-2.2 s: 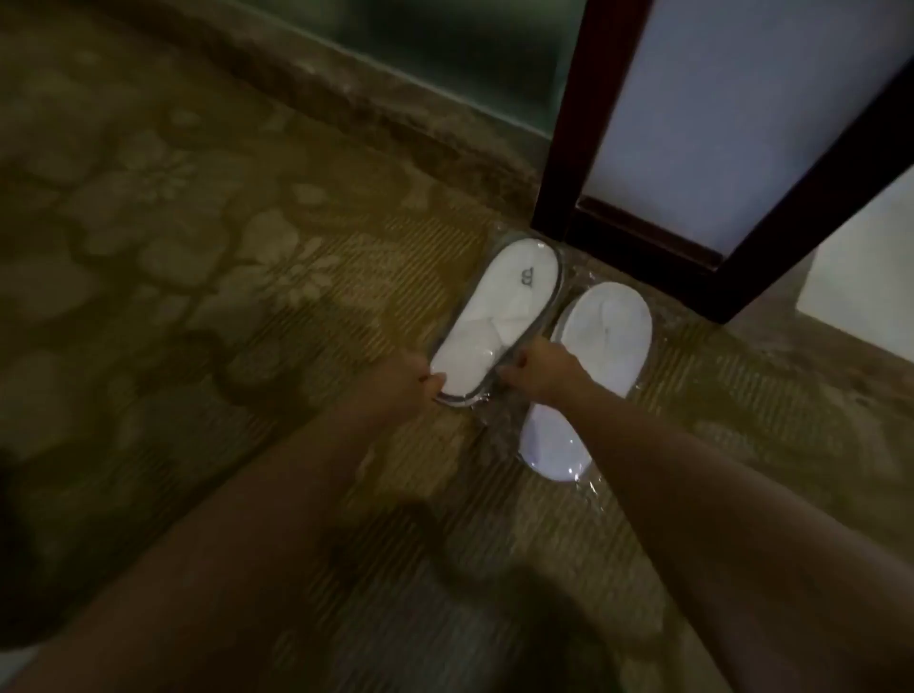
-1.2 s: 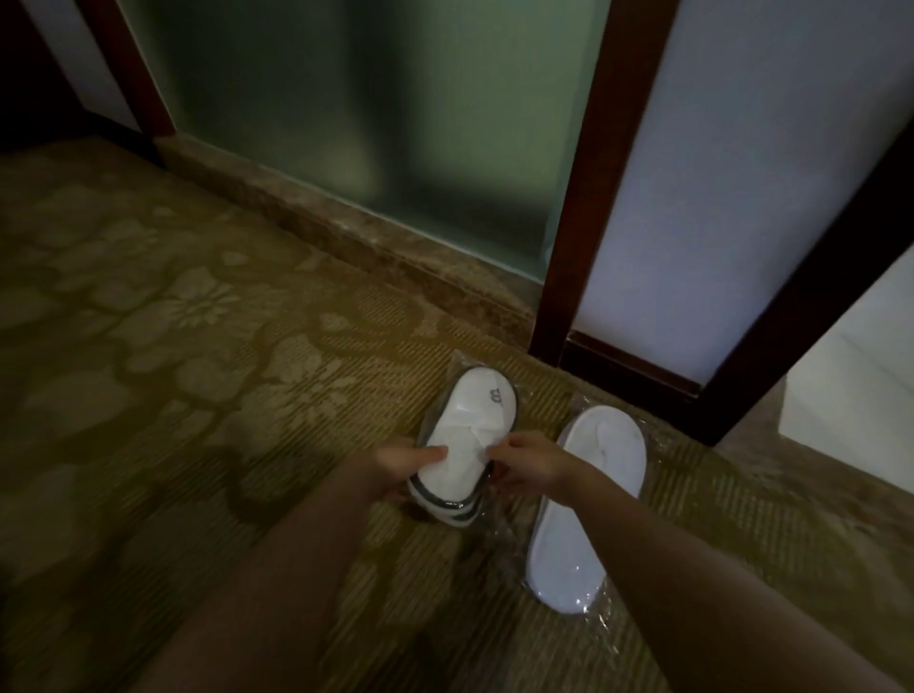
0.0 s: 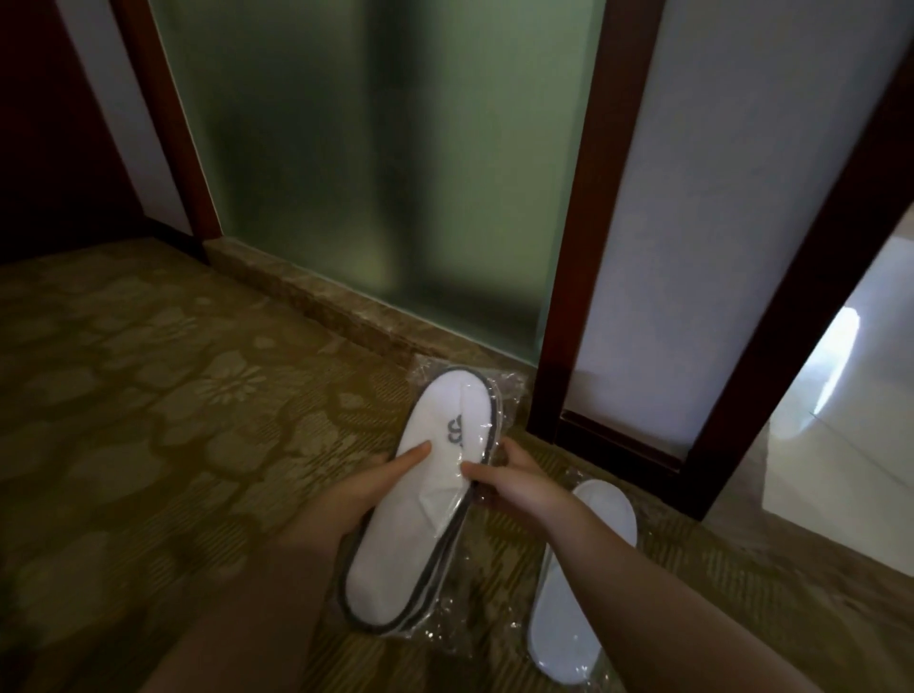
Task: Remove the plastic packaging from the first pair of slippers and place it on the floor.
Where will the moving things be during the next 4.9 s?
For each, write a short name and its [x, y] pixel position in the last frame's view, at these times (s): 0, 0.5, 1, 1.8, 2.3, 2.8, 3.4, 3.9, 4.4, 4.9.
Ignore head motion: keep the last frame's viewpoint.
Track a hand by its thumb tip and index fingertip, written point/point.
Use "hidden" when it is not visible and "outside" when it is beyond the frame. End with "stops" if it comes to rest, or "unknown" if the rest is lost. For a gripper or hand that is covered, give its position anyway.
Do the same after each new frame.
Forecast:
white slipper with dark trim: [421, 497] [373, 482] [371, 490] [369, 498] [372, 499] [361, 502] [362, 507] [359, 505] [358, 510] [415, 452]
white slipper with dark trim: [431, 514] [383, 501] [379, 512] [375, 519] [376, 520] hidden hidden hidden hidden [421, 483]
clear plastic slipper bag: [426, 503] [378, 488] [376, 493] [382, 497] [390, 489] [383, 493] [377, 504] [374, 504] [373, 508] [414, 460]
left hand: [438, 438]/[427, 453] [377, 412]/[368, 442] [384, 429]/[367, 446] [390, 441]/[379, 452] [393, 443]/[382, 450] [383, 436]/[365, 470] [386, 440]/[367, 467] [383, 438]/[367, 454] [389, 446]/[367, 469] [391, 438]/[343, 417]
right hand: [451, 470]/[471, 442] [447, 436]/[455, 426] [476, 445]/[471, 416] [514, 412]/[506, 424] [541, 439]/[531, 439] [540, 422]/[539, 413] [473, 437]/[469, 449] [446, 435]/[443, 428] [456, 422]/[446, 468] [505, 408]/[482, 449]

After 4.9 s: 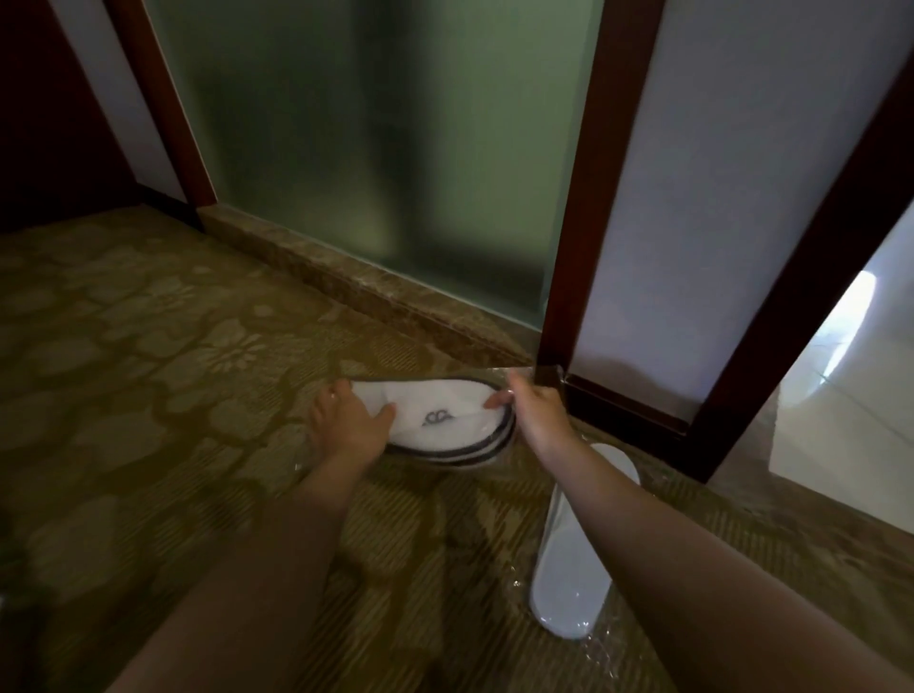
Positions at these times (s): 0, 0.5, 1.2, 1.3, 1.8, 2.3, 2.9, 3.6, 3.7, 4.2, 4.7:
white slipper with dark trim: [414, 416] [398, 379] [459, 370] [475, 370] [543, 405] [616, 404] [569, 393] [508, 436] [484, 462] [415, 492] [316, 508]
white slipper with dark trim: [421, 446] [396, 408] [455, 404] [469, 402] [531, 435] [601, 428] [554, 419] [505, 467] [484, 491] [423, 516] [314, 470]
clear plastic slipper bag: [411, 421] [391, 388] [390, 376] [400, 371] [445, 408] [393, 395] [430, 426] [452, 437] stops
left hand: [390, 401]/[341, 382] [370, 365]/[369, 376] [350, 360]/[359, 369] [336, 357]/[344, 368] [333, 396]/[331, 406] [348, 427]/[353, 440] [420, 469]/[425, 468] [420, 414]/[374, 408] [443, 419]/[406, 412] [440, 415]/[435, 427] [327, 426]/[321, 437]
right hand: [506, 369]/[482, 411] [526, 371]/[485, 412] [543, 383]/[550, 384] [567, 380]/[578, 374] [650, 395]/[653, 395] [694, 437]/[714, 449] [644, 438]/[656, 441] [596, 407]/[600, 405] [565, 403]/[567, 403] [494, 384]/[513, 391] [418, 419]/[422, 427]

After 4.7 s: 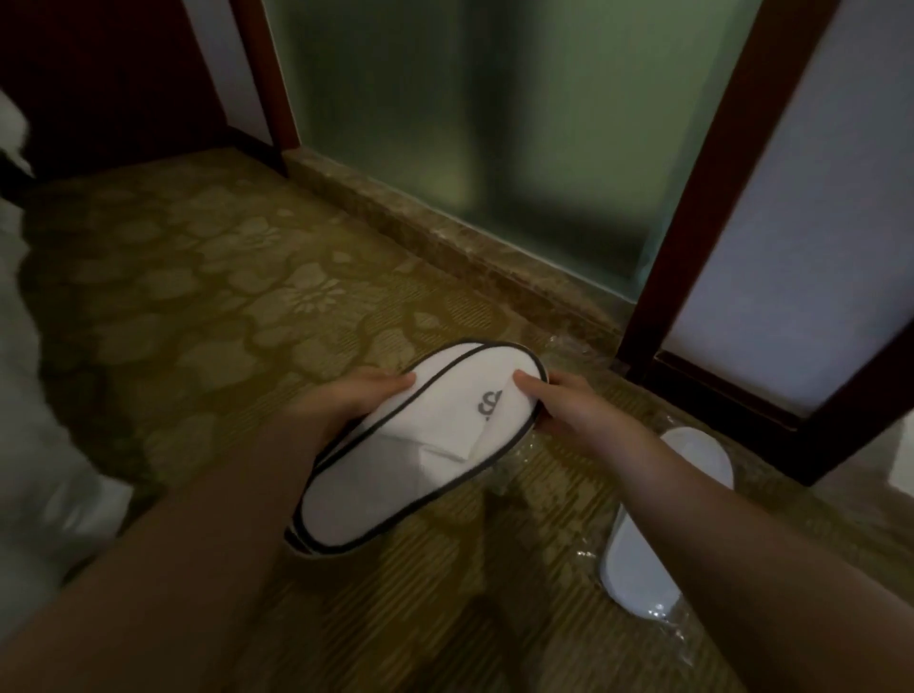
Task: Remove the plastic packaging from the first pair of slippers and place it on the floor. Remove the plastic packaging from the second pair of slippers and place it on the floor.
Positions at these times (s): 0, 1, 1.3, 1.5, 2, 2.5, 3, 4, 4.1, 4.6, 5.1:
white slipper with dark trim: [424, 450] [303, 602] [302, 600] [302, 599] [386, 603] stops
white slipper with dark trim: [393, 414] [302, 509] [305, 513] [305, 513] [251, 517] [251, 517] [251, 517] [251, 517] [251, 517] hidden hidden
all-white slipper: [657, 529] [657, 529] [657, 529] [657, 529] [657, 529] [665, 520] [672, 514] [513, 436] [489, 430] [456, 441] [459, 443]
clear plastic slipper bag: [653, 536] [653, 536] [653, 536] [653, 536] [653, 536] [664, 527] [672, 519] [519, 441] [497, 434] [466, 442] [471, 443]
left hand: [418, 373]/[407, 383] [296, 464]/[291, 460] [311, 485]/[291, 458] [317, 480]/[294, 456] [462, 436]/[458, 426] [639, 507]/[624, 495] [666, 514]/[641, 507] [532, 348]/[501, 352] [509, 339]/[479, 344] [504, 351]/[479, 369] [506, 364]/[485, 371]
right hand: [510, 376]/[511, 385] [409, 546]/[409, 549] [401, 540]/[415, 527] [409, 526]/[419, 504] [545, 458]/[537, 460] [704, 496]/[725, 471] [687, 496]/[689, 505] [567, 413]/[572, 429] [590, 386]/[588, 396] [605, 382]/[591, 347] [611, 356]/[604, 359]

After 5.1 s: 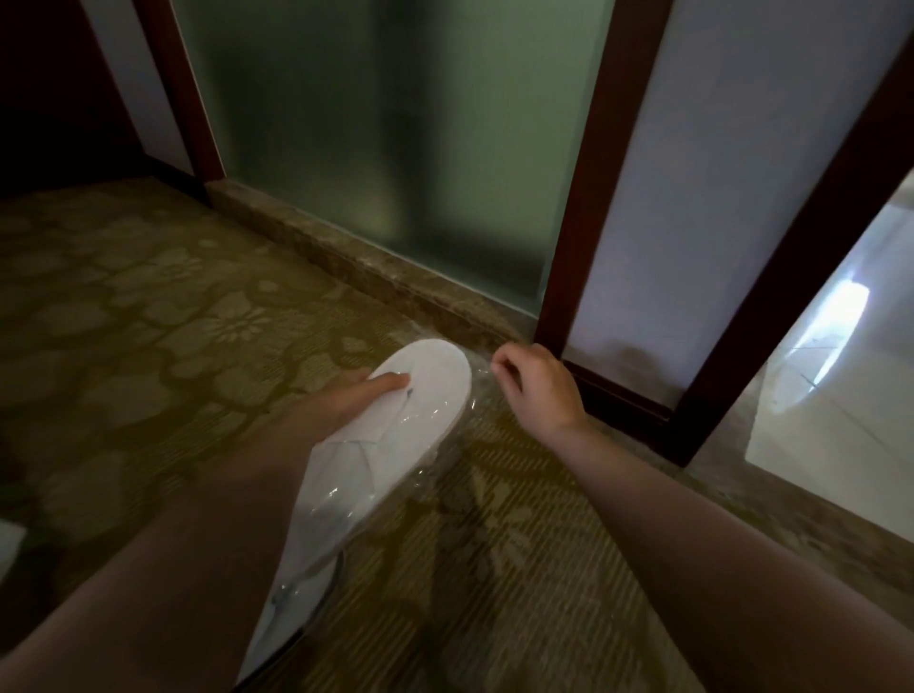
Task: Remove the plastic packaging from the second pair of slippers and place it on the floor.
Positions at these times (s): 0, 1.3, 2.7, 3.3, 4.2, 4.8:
all-white slipper: [371, 450] [411, 466] [410, 466] [406, 458] [452, 374] [485, 391]
clear plastic slipper bag: [378, 447] [424, 455] [423, 455] [416, 454] [463, 378] [485, 395]
left hand: [410, 375]/[396, 384] [438, 418]/[432, 400] [444, 425]/[434, 401] [426, 424]/[428, 410] [385, 350]/[334, 369] [387, 367]/[385, 373]
right hand: [495, 362]/[492, 365] [574, 350]/[572, 344] [525, 347]/[518, 355] [483, 424]/[484, 409] [556, 377]/[548, 382] [582, 384]/[577, 397]

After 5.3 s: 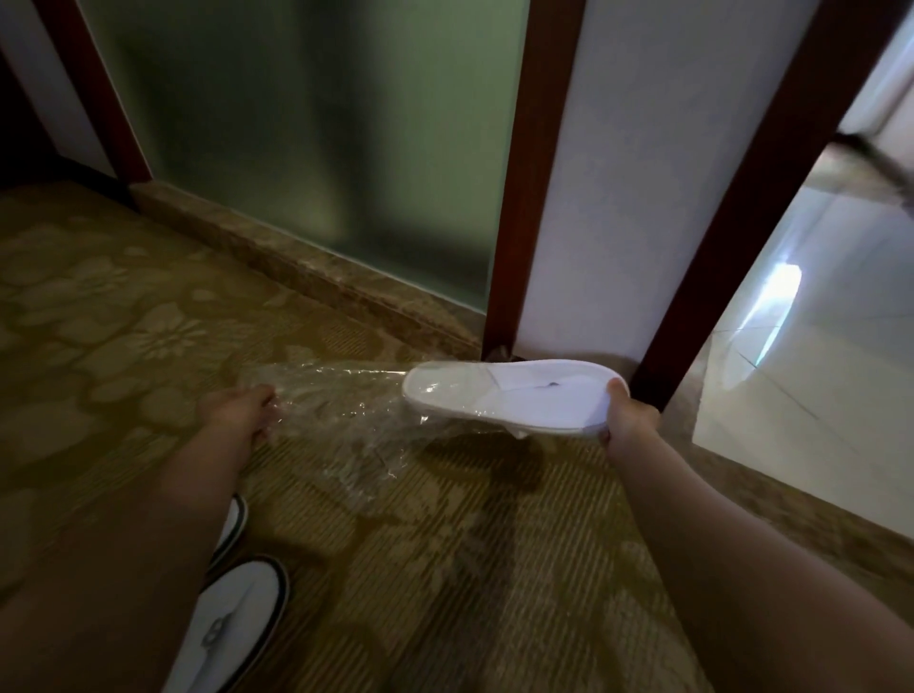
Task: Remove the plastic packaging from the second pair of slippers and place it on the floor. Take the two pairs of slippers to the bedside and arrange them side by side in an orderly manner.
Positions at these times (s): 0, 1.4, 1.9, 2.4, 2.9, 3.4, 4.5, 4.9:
all-white slipper: [514, 394] [571, 375] [554, 381] [482, 432] [401, 508] [384, 484] [218, 606] hidden
all-white slipper: [514, 420] [550, 395] [535, 401] [478, 463] [405, 531] [367, 479] outside hidden
clear plastic slipper bag: [378, 400] hidden [485, 534] [491, 455] stops
right hand: [612, 377]/[614, 404] [652, 407]/[645, 428] [635, 406]/[636, 424] [563, 387]/[562, 407] [451, 384]/[454, 398] [394, 435]/[410, 438] [246, 354]/[313, 407] unknown

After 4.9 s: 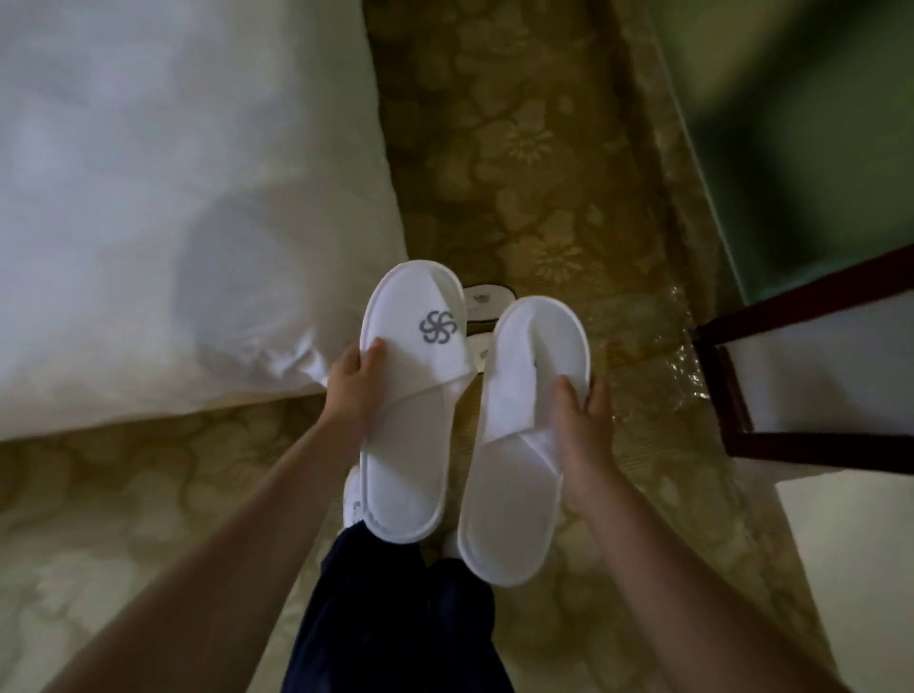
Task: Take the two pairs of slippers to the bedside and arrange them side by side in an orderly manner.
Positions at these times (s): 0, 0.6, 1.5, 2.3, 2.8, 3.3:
all-white slipper: [523, 439] [263, 504] outside outside outside outside
all-white slipper: [411, 400] [150, 539] outside outside outside outside
left hand: [375, 338]/[382, 348] [81, 491]/[111, 491] outside outside outside outside
right hand: [560, 377]/[574, 367] [249, 437]/[278, 390] outside outside outside outside

